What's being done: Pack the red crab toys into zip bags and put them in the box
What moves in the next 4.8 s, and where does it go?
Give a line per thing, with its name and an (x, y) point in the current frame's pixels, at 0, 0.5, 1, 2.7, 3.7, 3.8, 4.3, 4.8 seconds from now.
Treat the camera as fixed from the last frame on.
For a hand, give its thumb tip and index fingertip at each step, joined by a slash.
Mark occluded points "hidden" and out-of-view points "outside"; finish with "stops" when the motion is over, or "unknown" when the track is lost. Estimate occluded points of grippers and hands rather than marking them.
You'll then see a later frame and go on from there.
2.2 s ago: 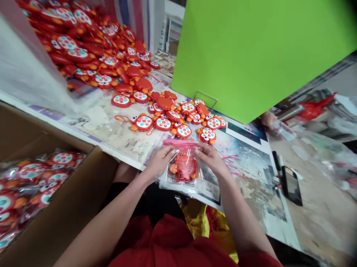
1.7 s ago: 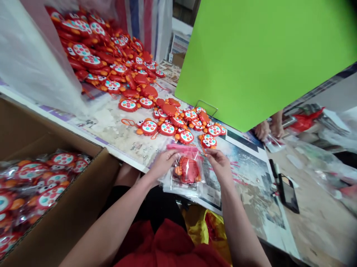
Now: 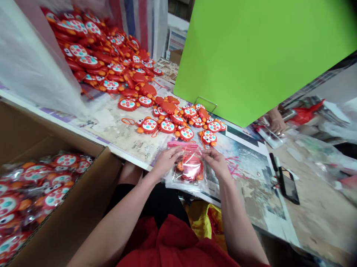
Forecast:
red crab toy: (209, 137) (209, 137) (209, 137) (209, 137) (204, 140) (204, 140) (215, 137) (196, 147)
left hand: (181, 153)/(184, 147) (182, 152)/(183, 149) (183, 153)/(185, 150) (151, 149)/(158, 140) (187, 157)/(186, 155) (188, 158)/(187, 157) (188, 157)/(190, 144) (189, 158)/(190, 157)
right hand: (202, 155)/(201, 153) (207, 159)/(205, 151) (199, 156)/(198, 155) (200, 157)/(199, 154) (199, 148)/(203, 135) (200, 149)/(201, 135) (211, 143)/(213, 136) (199, 143)/(196, 139)

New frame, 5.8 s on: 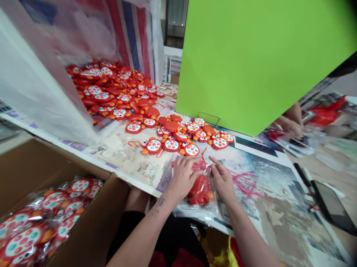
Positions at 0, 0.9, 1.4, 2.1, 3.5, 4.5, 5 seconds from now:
red crab toy: (200, 190) (192, 193) (193, 193) (197, 190) (196, 191) (198, 188) (195, 184)
clear plastic bag: (198, 191) (192, 194) (192, 195) (196, 189) (196, 190) (197, 188) (195, 184)
left hand: (198, 169)/(197, 164) (187, 172)/(192, 170) (188, 173)/(193, 170) (187, 172)/(192, 168) (189, 172)/(192, 168) (184, 173)/(188, 177) (185, 170)/(189, 164)
right hand: (211, 165)/(208, 158) (188, 170)/(182, 161) (190, 170)/(180, 161) (251, 170)/(249, 168) (266, 172)/(260, 160) (216, 172)/(215, 174) (212, 177)/(209, 169)

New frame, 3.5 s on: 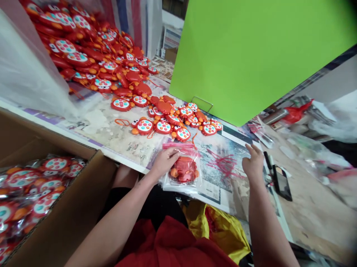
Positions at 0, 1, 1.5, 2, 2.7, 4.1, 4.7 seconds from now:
red crab toy: (185, 170) (187, 167) (184, 164) (177, 152) hidden hidden hidden
red crab toy: (182, 133) (182, 133) (182, 133) (182, 133) (182, 133) (208, 141) (206, 141)
clear plastic bag: (184, 169) (185, 167) (184, 164) (178, 153) hidden hidden hidden
left hand: (179, 153)/(182, 151) (174, 154)/(178, 158) (176, 151)/(180, 146) (162, 146)/(167, 138) unknown
right hand: (243, 156)/(241, 146) (203, 155)/(202, 156) (199, 159)/(197, 152) (198, 155)/(195, 150) (196, 157)/(195, 153) (205, 146)/(209, 135) (207, 145)/(212, 137)

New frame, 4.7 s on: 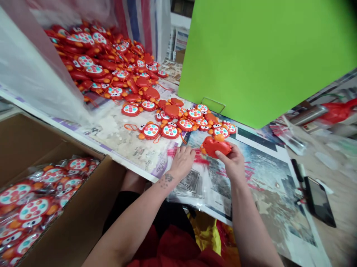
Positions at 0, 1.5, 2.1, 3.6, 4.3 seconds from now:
red crab toy: (216, 147) (199, 167) (195, 159) (198, 182) (198, 176)
clear plastic bag: (189, 179) (191, 184) (188, 180) (195, 182) (195, 174)
left hand: (192, 156)/(193, 156) (201, 162)/(198, 161) (194, 159)/(194, 160) (195, 165)/(201, 160) (190, 159)/(190, 160)
right hand: (216, 152)/(223, 143) (203, 153)/(197, 147) (205, 159)/(201, 148) (205, 156)/(204, 152) (234, 152)/(234, 145)

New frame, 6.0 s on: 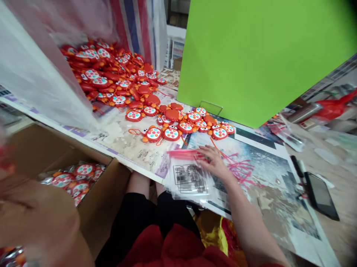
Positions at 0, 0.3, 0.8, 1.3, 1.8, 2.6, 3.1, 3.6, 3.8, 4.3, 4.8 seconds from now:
red crab toy: (219, 133) (219, 133) (217, 133) (214, 139) (194, 154) (194, 152) (209, 155) (199, 152) (196, 155) (194, 159) (192, 157)
right hand: (197, 161)/(196, 153) (192, 167)/(190, 158) (206, 142)/(209, 132) (209, 144)/(211, 134) (193, 160)/(203, 140) (194, 163)/(196, 144) (205, 159)/(207, 148) (204, 153)/(204, 143) (202, 153)/(199, 144) (201, 154)/(196, 147) (200, 161)/(195, 149)

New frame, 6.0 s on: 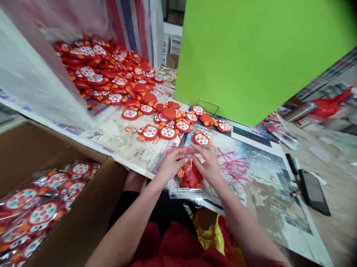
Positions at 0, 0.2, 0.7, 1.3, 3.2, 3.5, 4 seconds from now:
left hand: (190, 160)/(187, 155) (186, 162)/(190, 154) (185, 159)/(190, 156) (182, 159)/(181, 159) (161, 154)/(165, 142) (190, 162)/(189, 153) (188, 160)/(188, 158)
right hand: (193, 154)/(190, 145) (188, 154)/(184, 143) (203, 150)/(202, 143) (228, 155)/(225, 151) (198, 156)/(195, 154) (198, 157)/(195, 154) (195, 143)/(199, 132)

